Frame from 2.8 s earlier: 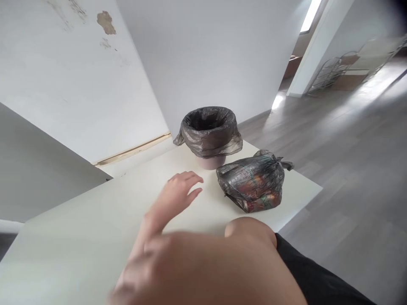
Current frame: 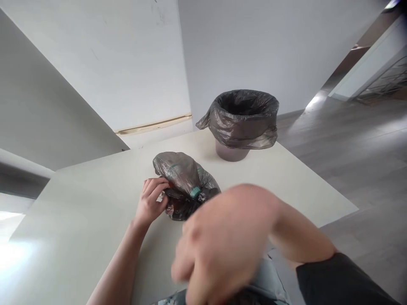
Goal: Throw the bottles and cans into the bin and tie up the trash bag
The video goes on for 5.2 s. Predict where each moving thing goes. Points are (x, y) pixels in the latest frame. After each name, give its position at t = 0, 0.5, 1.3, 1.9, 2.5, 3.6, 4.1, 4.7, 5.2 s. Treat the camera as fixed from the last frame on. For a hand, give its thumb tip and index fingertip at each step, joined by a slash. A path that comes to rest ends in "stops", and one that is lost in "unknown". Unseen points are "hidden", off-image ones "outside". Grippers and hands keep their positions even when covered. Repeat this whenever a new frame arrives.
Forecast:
black plastic trash bag: (184, 184) (174, 189) (176, 180) (178, 180) (174, 181) (165, 185) (171, 195) (175, 190) (183, 198)
clear plastic bottle with teal cap: (184, 180) hidden hidden hidden (164, 176) (155, 184) (159, 195) (167, 190) (173, 188)
orange soda can: hidden hidden hidden hidden hidden (150, 190) (161, 199) (173, 194) (181, 198)
left hand: (163, 192)/(170, 188) (158, 191)/(159, 188) (131, 185)/(138, 177) (157, 186)/(162, 181) (129, 185)/(137, 181) (123, 185)/(131, 180) (121, 183)/(127, 178) (134, 183)/(138, 181) (140, 182)/(145, 179)

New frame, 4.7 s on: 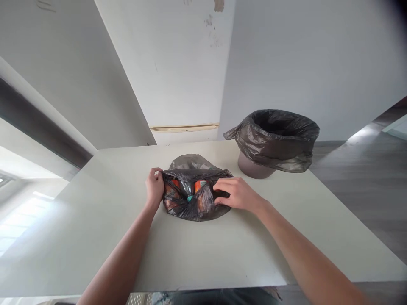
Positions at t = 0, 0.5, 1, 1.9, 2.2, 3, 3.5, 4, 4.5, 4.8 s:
black plastic trash bag: (195, 190) (201, 199) (202, 204) (208, 201) (207, 200) (208, 199) (206, 206) (202, 206) (205, 205) (206, 206)
clear plastic bottle with teal cap: (188, 188) (193, 187) (194, 187) (197, 185) (198, 186) (219, 201) (168, 174) (142, 162) stops
orange soda can: (201, 191) (207, 197) stops
left hand: (159, 174)/(162, 173) (164, 175)/(168, 173) (164, 172)/(167, 171) (180, 177)/(183, 180) (179, 177)/(181, 180) (185, 190)/(196, 187) (168, 192)/(178, 175) (153, 167)/(141, 161) (156, 168)/(137, 160) (139, 169)/(128, 165)
right hand: (214, 199)/(216, 194) (218, 227)/(221, 244) (205, 209)/(203, 211) (202, 201)/(195, 192) (205, 201)/(198, 199) (229, 182)/(227, 168) (224, 180)/(217, 179) (214, 187)/(208, 189) (227, 186)/(207, 175) (228, 180)/(217, 173)

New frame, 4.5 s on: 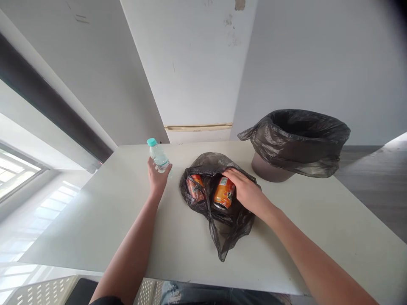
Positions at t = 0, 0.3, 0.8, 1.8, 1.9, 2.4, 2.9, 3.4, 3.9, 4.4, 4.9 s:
black plastic trash bag: (218, 203) (219, 204) (223, 204) (220, 205) (220, 205) (212, 198) (218, 189) (212, 191) (215, 189) (218, 192) (224, 188)
clear plastic bottle with teal cap: hidden hidden (236, 177) (227, 182) (226, 182) (220, 184) (196, 168) (146, 171) (147, 184) stops
orange soda can: (225, 193) (225, 193) (225, 193) (225, 193) (225, 193) (220, 189) (217, 185) (217, 192) (219, 188) (219, 190) (217, 194)
left hand: (170, 165)/(153, 156) (155, 165)/(146, 160) (203, 186)/(209, 178) (208, 186)/(206, 170) (209, 187)/(206, 170) (207, 191)/(206, 173) (190, 177)/(184, 163) (163, 179)/(146, 170) (163, 190)/(145, 182) (156, 201)/(135, 187) (200, 186)/(196, 176)
right hand: (240, 186)/(220, 174) (241, 181)/(230, 173) (243, 183)/(241, 168) (237, 185)/(237, 175) (237, 185)/(237, 175) (246, 181)/(251, 186) (261, 174)/(263, 178) (247, 180)/(250, 180) (262, 170)/(255, 169) (238, 204)/(240, 206) (234, 195)/(212, 189)

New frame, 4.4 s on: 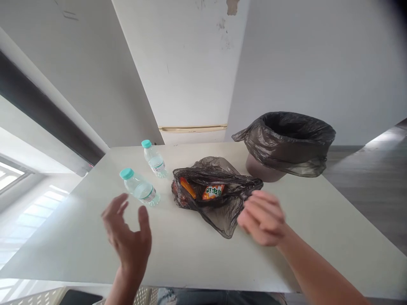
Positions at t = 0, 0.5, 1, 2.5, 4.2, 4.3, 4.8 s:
black plastic trash bag: (213, 193) (219, 189) (229, 201) (237, 203) (240, 191) (234, 201) (247, 221)
orange soda can: (214, 191) (212, 196) (229, 180) (180, 164) stops
orange soda can: (187, 188) (187, 188) (187, 188) (209, 189) (174, 195) stops
left hand: (149, 205)/(127, 190) (195, 188)/(191, 177) (196, 193)/(202, 180) (199, 197)/(208, 188) (207, 197)/(210, 195) (203, 199)/(211, 194) (208, 201)/(207, 197)
right hand: (233, 205)/(234, 207) (229, 196)/(207, 190) (225, 186)/(226, 169) (205, 175)/(196, 181) (198, 202)/(196, 201) (225, 194)/(225, 188) (289, 229)/(285, 225)

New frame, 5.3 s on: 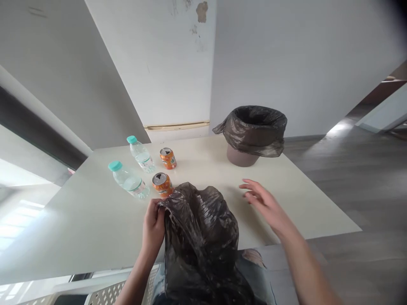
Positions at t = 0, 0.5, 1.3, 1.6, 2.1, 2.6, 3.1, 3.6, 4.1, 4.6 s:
black plastic trash bag: (201, 241) (218, 215) (225, 216) (246, 180) (217, 207) (215, 206) (212, 208) (212, 207) (214, 206) (217, 207)
left hand: (164, 206)/(165, 207) (147, 211)/(143, 206) (213, 182)/(215, 181) (187, 209)/(194, 201) (179, 221)/(182, 216) (173, 221)/(177, 218) (172, 223)/(178, 218) (171, 223)/(180, 217) (173, 223)/(178, 219) (176, 224)/(179, 219)
right hand: (246, 194)/(242, 183) (264, 150)/(261, 152) (232, 130)/(236, 139) (318, 135)/(315, 143) (252, 196)/(251, 194) (249, 198)/(248, 201) (247, 198)/(244, 200) stops

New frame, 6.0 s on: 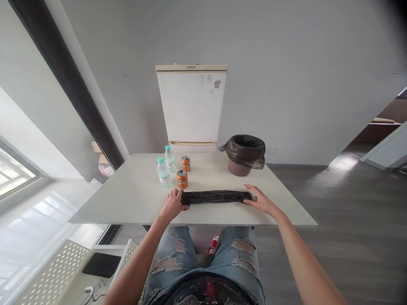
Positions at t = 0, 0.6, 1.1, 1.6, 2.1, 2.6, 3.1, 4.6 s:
black plastic trash bag: (216, 197) (217, 199) (217, 195) (219, 200) (223, 202) (222, 203) (217, 203) (217, 202)
left hand: (186, 204)/(184, 193) (214, 198)/(216, 196) (195, 181)/(195, 184) (195, 191)/(195, 195) (187, 188)/(187, 185) (214, 203)/(210, 190) (217, 200)/(213, 186) (188, 195)/(190, 195)
right hand: (244, 198)/(245, 186) (227, 195)/(224, 195) (239, 186)/(240, 188) (243, 181)/(243, 187) (248, 184)/(249, 188) (227, 199)/(220, 190) (242, 195)/(236, 184) (246, 207)/(244, 203)

